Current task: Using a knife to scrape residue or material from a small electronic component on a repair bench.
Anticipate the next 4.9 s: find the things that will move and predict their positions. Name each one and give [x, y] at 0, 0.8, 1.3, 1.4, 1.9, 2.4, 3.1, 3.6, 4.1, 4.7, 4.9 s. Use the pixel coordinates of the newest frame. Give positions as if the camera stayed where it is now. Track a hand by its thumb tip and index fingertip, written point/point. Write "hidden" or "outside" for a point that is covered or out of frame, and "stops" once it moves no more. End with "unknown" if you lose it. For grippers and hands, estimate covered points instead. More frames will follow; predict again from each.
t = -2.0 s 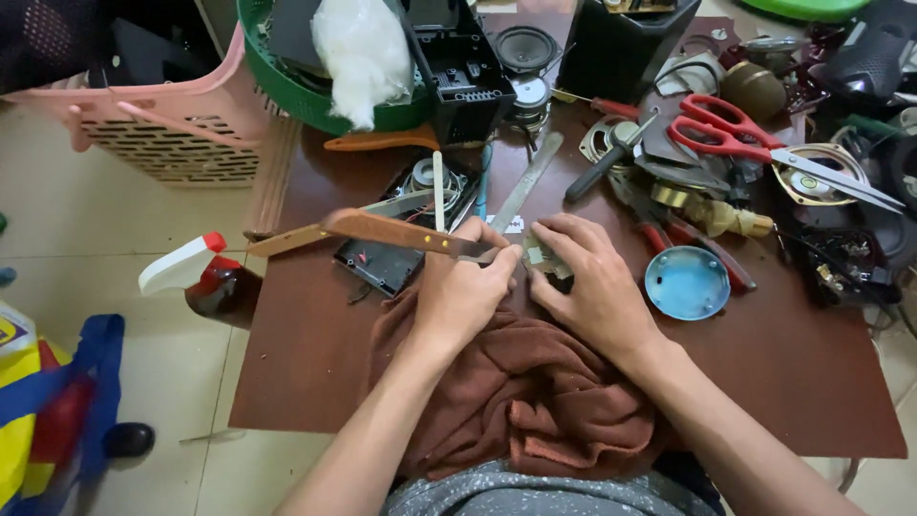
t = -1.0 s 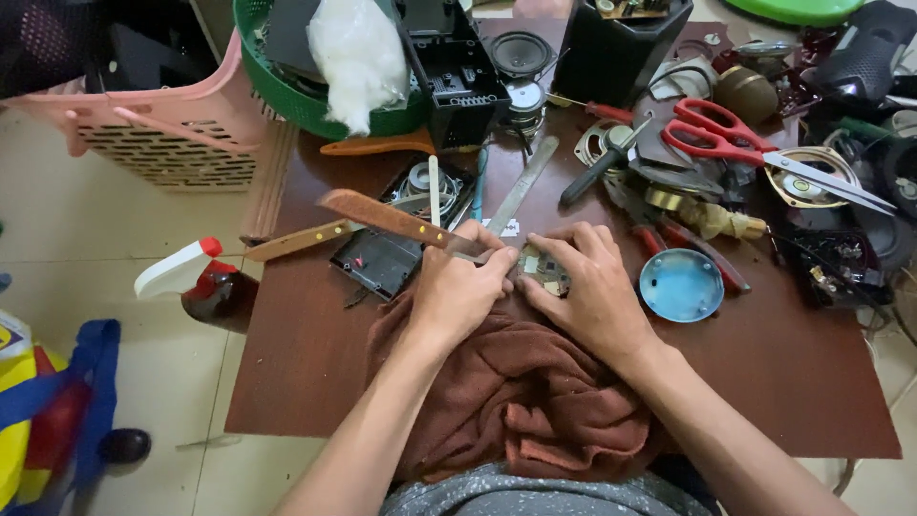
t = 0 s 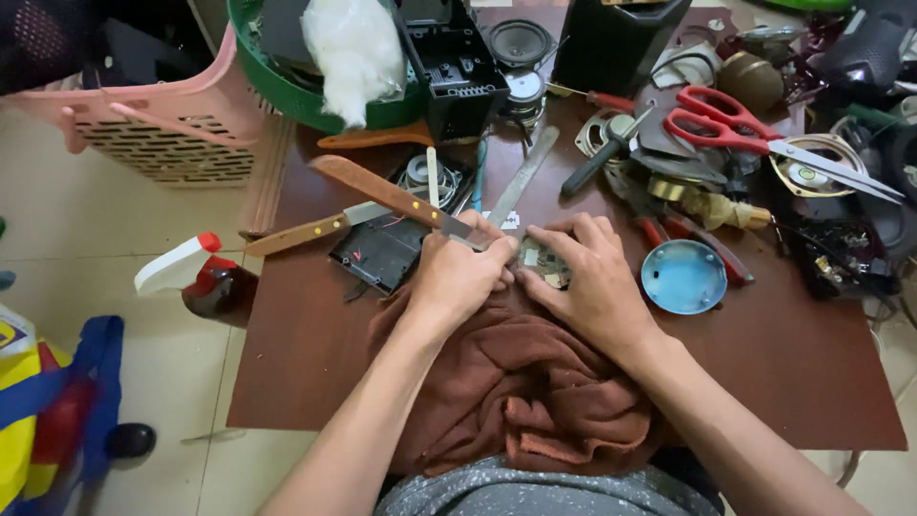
wooden-handled knife: [407, 204] [382, 249] [404, 252] stops
flat metal file: [523, 176] [523, 176] [523, 176] [523, 176] [526, 169] [520, 228] [521, 233] [520, 236] [517, 245] [515, 253] [522, 223]
left hand: [511, 248]/[508, 250] [474, 178]/[488, 218] [455, 208]/[477, 237] [483, 224]/[482, 243] [495, 225]/[491, 215] [485, 281]/[494, 256] [515, 278]/[508, 245] [513, 271]/[509, 241] [514, 292]/[510, 262] [514, 306]/[509, 277] [517, 263]/[517, 239]
right hand: [525, 275]/[528, 229] [520, 265]/[542, 221] [533, 254]/[548, 219] [557, 243]/[556, 219] [533, 271]/[554, 236] [527, 275]/[552, 233] [537, 283]/[542, 233] [527, 286]/[545, 235] [530, 284]/[545, 235] stops

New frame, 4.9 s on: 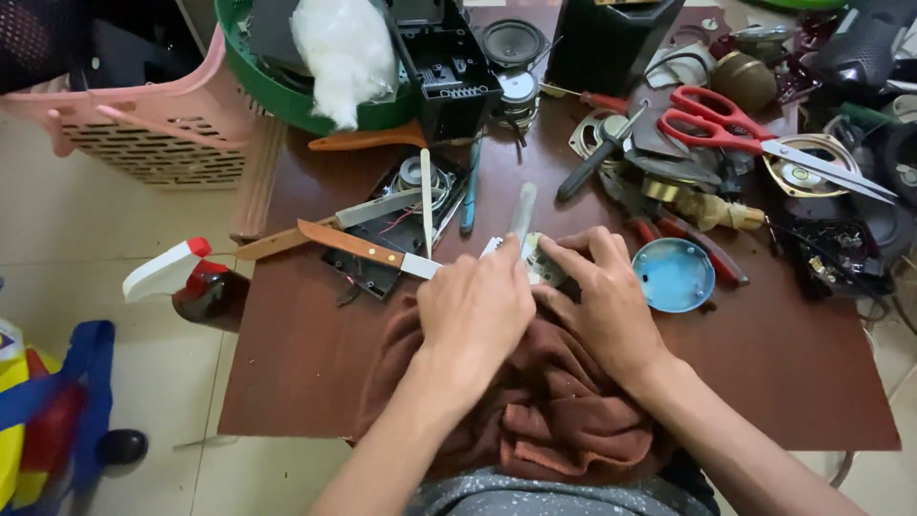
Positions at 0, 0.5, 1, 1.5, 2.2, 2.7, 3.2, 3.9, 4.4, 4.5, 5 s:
flat metal file: [519, 226] [484, 181] [524, 251] [520, 233] [523, 228] [513, 250] [524, 229] [518, 252] [524, 234] [522, 238] [529, 231]
left hand: [513, 266]/[513, 242] [470, 232]/[475, 193] [510, 312]/[517, 270] [509, 276]/[513, 248] [513, 273]/[513, 238] [501, 306]/[504, 269] [511, 282]/[514, 247] [506, 312]/[511, 274] [507, 282]/[515, 248] [504, 290]/[511, 255] [512, 282]/[518, 248]
right hand: [530, 293]/[541, 240] [526, 291]/[548, 239] [527, 283]/[550, 235] [527, 286]/[543, 238] [526, 287]/[542, 235] [525, 289]/[540, 236] [530, 292]/[538, 241] [530, 289]/[537, 234] [532, 286]/[547, 239] [534, 284]/[553, 247] [534, 288]/[557, 261]

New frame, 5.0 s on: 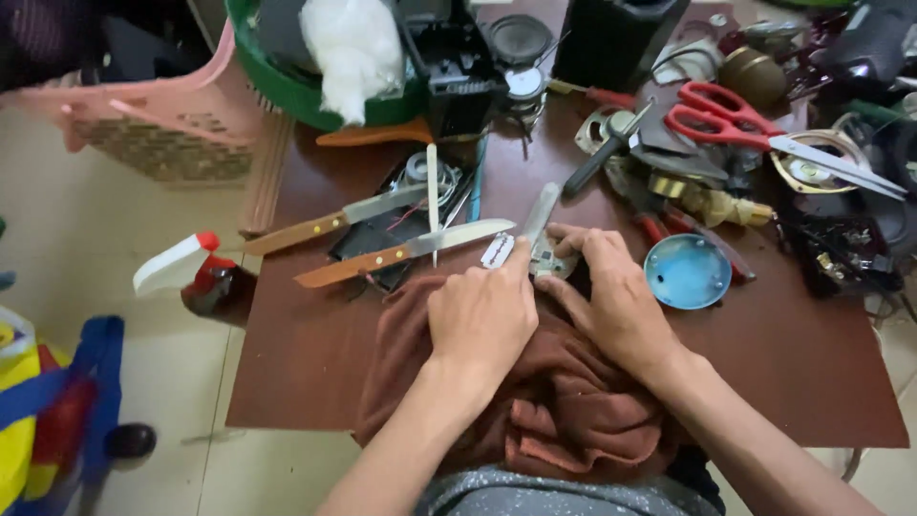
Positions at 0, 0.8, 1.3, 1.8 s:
flat metal file: [533, 226] [527, 248] [527, 256] [535, 236]
left hand: [516, 278]/[522, 244] [515, 307]/[514, 260] [516, 320]/[512, 278] [523, 284]/[519, 257]

